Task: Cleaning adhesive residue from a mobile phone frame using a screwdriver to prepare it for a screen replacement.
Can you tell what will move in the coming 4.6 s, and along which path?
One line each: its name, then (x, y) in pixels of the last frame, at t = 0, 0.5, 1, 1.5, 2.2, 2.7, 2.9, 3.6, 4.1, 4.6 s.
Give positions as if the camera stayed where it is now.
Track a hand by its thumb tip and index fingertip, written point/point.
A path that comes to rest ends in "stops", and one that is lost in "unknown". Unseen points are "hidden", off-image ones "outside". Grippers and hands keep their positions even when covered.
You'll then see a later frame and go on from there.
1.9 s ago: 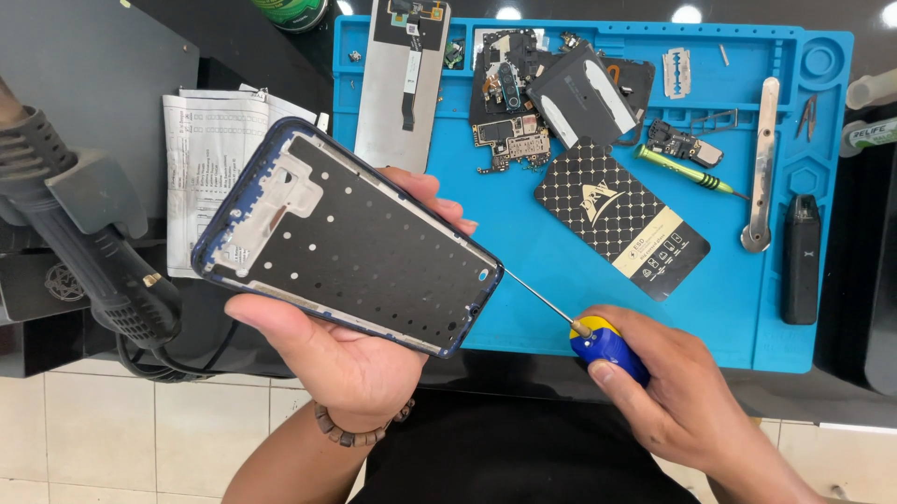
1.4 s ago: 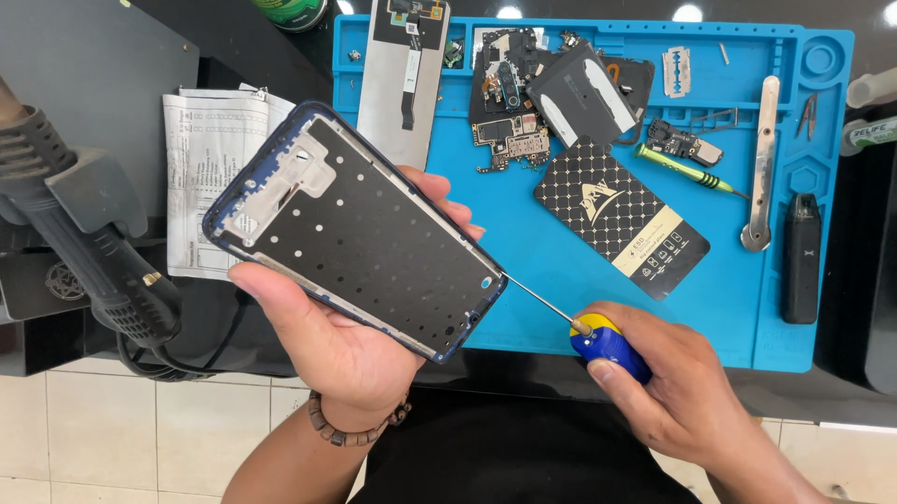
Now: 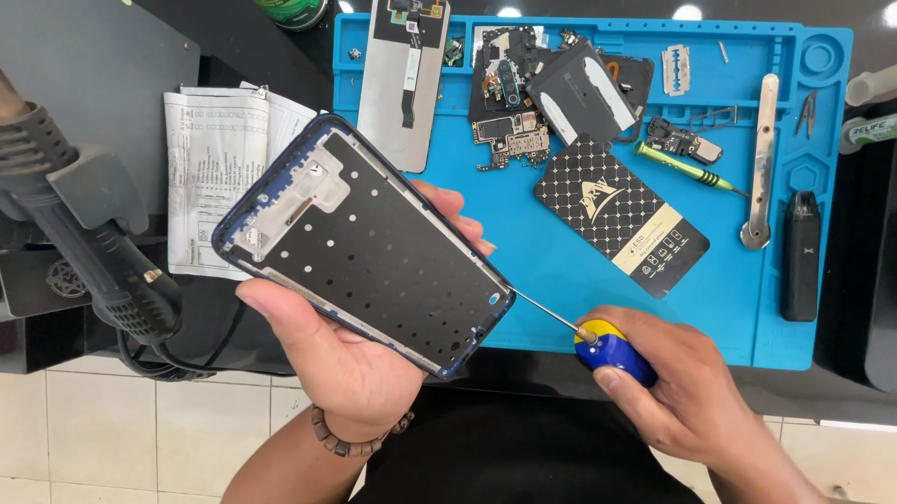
blue phone frame with black perforated plate: (367, 249) (375, 253) (384, 254) (402, 259) (417, 270) (426, 276) (431, 278) (453, 289) (460, 299) (464, 300)
blue and yellow electric screwdriver: (612, 353) (613, 351) (612, 350) (612, 346) (611, 344) (610, 342) (609, 340) (610, 334) (612, 330) (612, 326)
left hand: (247, 296)/(401, 179) (256, 297)/(413, 183) (270, 292)/(426, 187) (299, 294)/(441, 192) (323, 300)/(457, 207) (338, 307)/(460, 207) (342, 305)/(468, 212) (371, 312)/(498, 233) (384, 321)/(514, 253) (389, 322)/(518, 263)
right hand: (600, 369)/(588, 328) (600, 368)/(589, 325) (599, 364)/(587, 327) (601, 362)/(587, 326) (599, 359)/(587, 322) (597, 356)/(586, 320) (598, 355)/(585, 317) (599, 349)/(587, 310) (601, 346)/(592, 302) (600, 341)/(591, 298)

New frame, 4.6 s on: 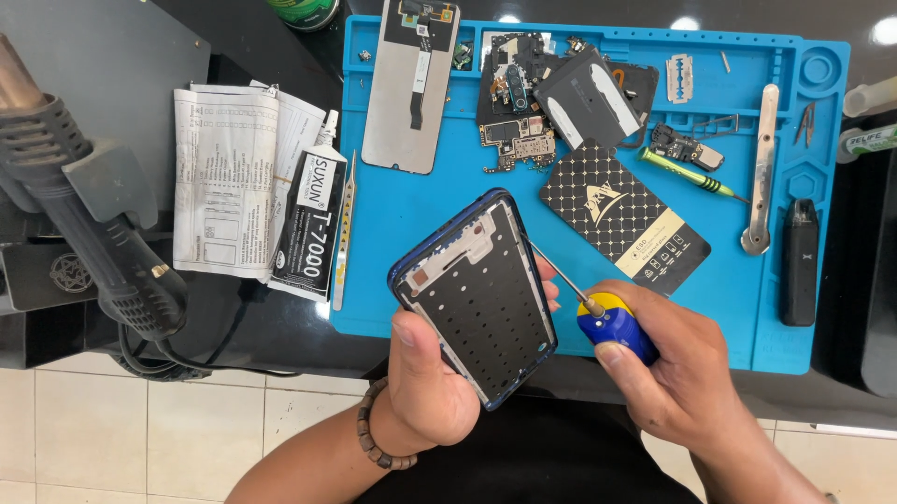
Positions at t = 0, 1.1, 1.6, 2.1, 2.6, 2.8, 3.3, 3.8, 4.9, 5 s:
blue phone frame with black perforated plate: (475, 298) (480, 305) (486, 324) (476, 336) (472, 345) (470, 346) (473, 347) (476, 333) (478, 289) (479, 287)
blue and yellow electric screwdriver: (615, 328) (623, 316) (695, 301) (720, 310) (720, 314) (710, 313) (712, 302) (710, 311) (768, 212) (775, 210)
left hand: (404, 318)/(527, 263) (410, 307)/(534, 268) (426, 266)/(545, 285) (432, 263)/(544, 304) (432, 255)/(552, 248) (432, 253)/(556, 249) (437, 260)/(557, 248) (439, 249)/(549, 236) (438, 211)/(527, 251) (437, 209)/(528, 247)
right hand: (604, 342)/(595, 300) (610, 330)/(601, 288) (677, 323)/(675, 264) (700, 334)/(693, 272) (699, 346)/(695, 274) (690, 338)/(683, 282) (696, 324)/(689, 265) (697, 331)/(678, 286) (812, 200)/(721, 142) (820, 183)/(725, 148)

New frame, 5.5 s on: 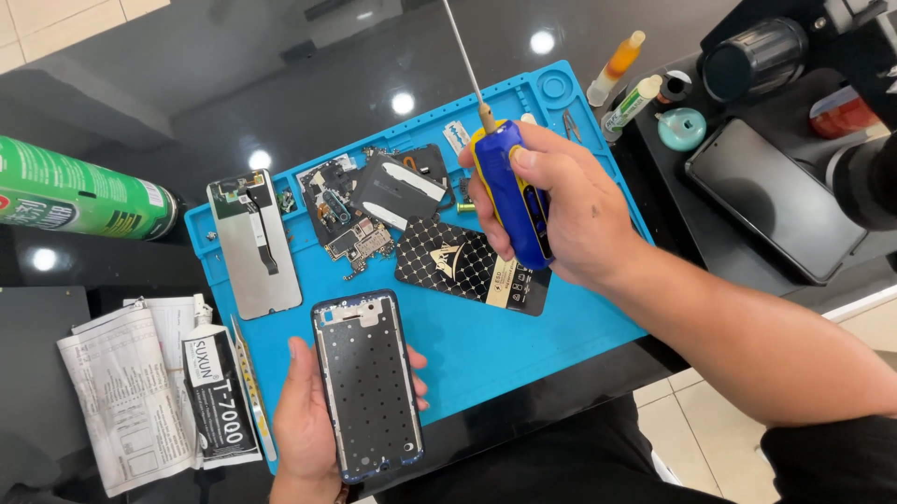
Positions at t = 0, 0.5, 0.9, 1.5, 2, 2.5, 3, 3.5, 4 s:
blue phone frame with black perforated plate: (366, 385) (367, 377) (370, 378) (370, 376) (372, 375) (362, 384) (426, 377) (384, 384) (384, 384)
blue and yellow electric screwdriver: (512, 193) (495, 200) (498, 205) (500, 207) (504, 204) (472, 245) (512, 351) (507, 481) outside
left hand: (298, 339)/(397, 328) (295, 336)/(395, 324) (297, 334)/(395, 319) (298, 337)/(397, 321) (301, 334)/(396, 314) (318, 337)/(372, 306) (430, 371)/(445, 335) (438, 405)/(457, 361) (484, 416)/(493, 445)
right hand: (513, 160)/(468, 166) (500, 232)/(458, 131) (501, 242)/(461, 155) (501, 243)/(463, 138) (494, 214)/(466, 147) (463, 251)/(435, 207) (505, 341)/(466, 306) (507, 453)/(468, 454) (484, 374)/(475, 360)

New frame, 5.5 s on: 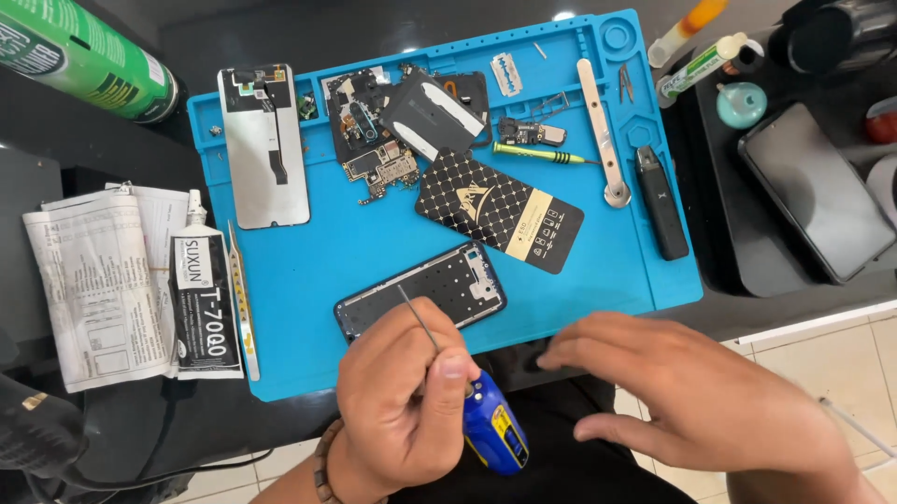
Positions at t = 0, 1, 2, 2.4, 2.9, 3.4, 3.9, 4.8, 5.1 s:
blue phone frame with black perforated plate: (423, 297) (422, 313) (455, 267) (475, 252) (486, 277) (494, 284) stops
blue and yellow electric screwdriver: (492, 423) (508, 2) outside stops
left hand: (455, 348)/(463, 387) (419, 353)/(384, 288) (416, 311)/(361, 205) (450, 180)/(490, 130) (465, 210)/(499, 173) (478, 222)/(499, 177) (466, 217)/(495, 178) (475, 223)/(497, 184) (481, 225)/(505, 182)
right hand: (573, 431)/(544, 369) (520, 28)/outside (500, 210)/(477, 174) (509, 162)/(508, 117) (491, 192)/(493, 182) (498, 194)/(502, 187) (495, 190)/(494, 183) (494, 195)/(499, 192) (502, 197)/(508, 203)

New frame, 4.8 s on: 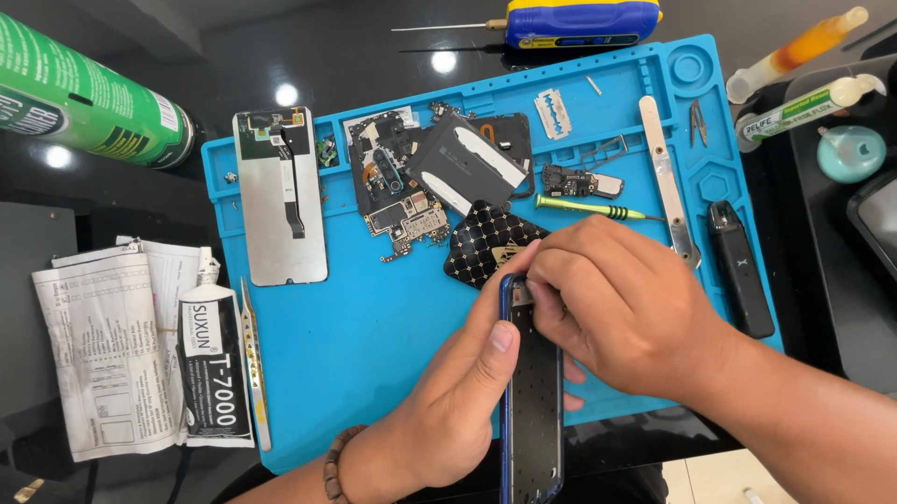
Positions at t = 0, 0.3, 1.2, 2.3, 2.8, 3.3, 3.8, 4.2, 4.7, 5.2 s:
blue phone frame with black perforated plate: (533, 391) (532, 395) (496, 384) (489, 400) (491, 393) (490, 396) (497, 401) (501, 404) (476, 398) (486, 400)
left hand: (511, 321)/(537, 249) (520, 330)/(547, 251) (478, 307)/(536, 243) (500, 305)/(555, 295) (506, 293)/(539, 329) (513, 300)/(540, 319) (519, 314)/(556, 307) (518, 320)/(562, 299) (478, 302)/(559, 281) (492, 307)/(545, 310)
right hand: (535, 281)/(542, 273) (545, 280)/(552, 284) (625, 264)/(621, 296) (521, 298)/(529, 276) (524, 293)/(533, 273) (526, 299)/(516, 269) (528, 273)/(524, 274) (539, 261)/(547, 277) (585, 257)/(639, 313) (517, 294)/(518, 268)

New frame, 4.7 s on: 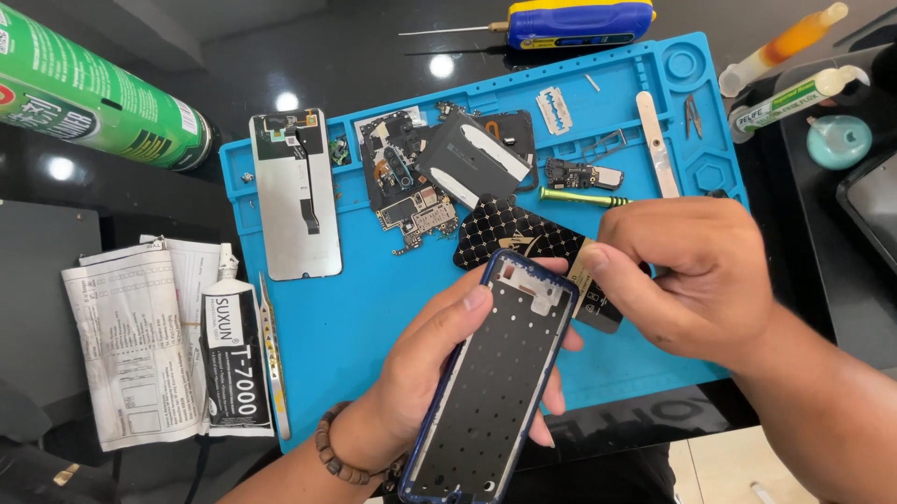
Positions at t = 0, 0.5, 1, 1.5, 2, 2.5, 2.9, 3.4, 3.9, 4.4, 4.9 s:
blue phone frame with black perforated plate: (489, 378) (499, 380) (513, 384) (513, 389) (516, 390) (523, 391) (523, 392) (526, 391) (519, 379) (509, 373) (500, 372)
left hand: (490, 286)/(564, 268) (502, 291)/(552, 295) (520, 301)/(550, 304) (516, 303)/(548, 295) (517, 306)/(554, 296) (524, 311)/(560, 299) (524, 311)/(565, 306) (518, 311)/(561, 300) (494, 309)/(561, 265) (477, 314)/(541, 269) (466, 300)/(541, 270)
right hand: (589, 241)/(641, 293) (526, 277)/(527, 253) (534, 276)/(536, 262) (530, 288)/(528, 264) (529, 271)/(534, 265) (537, 273)/(539, 264) (544, 265)/(546, 268) (544, 263)/(551, 268) (620, 231)/(603, 247) (568, 262)/(563, 252) (567, 239)/(549, 204)

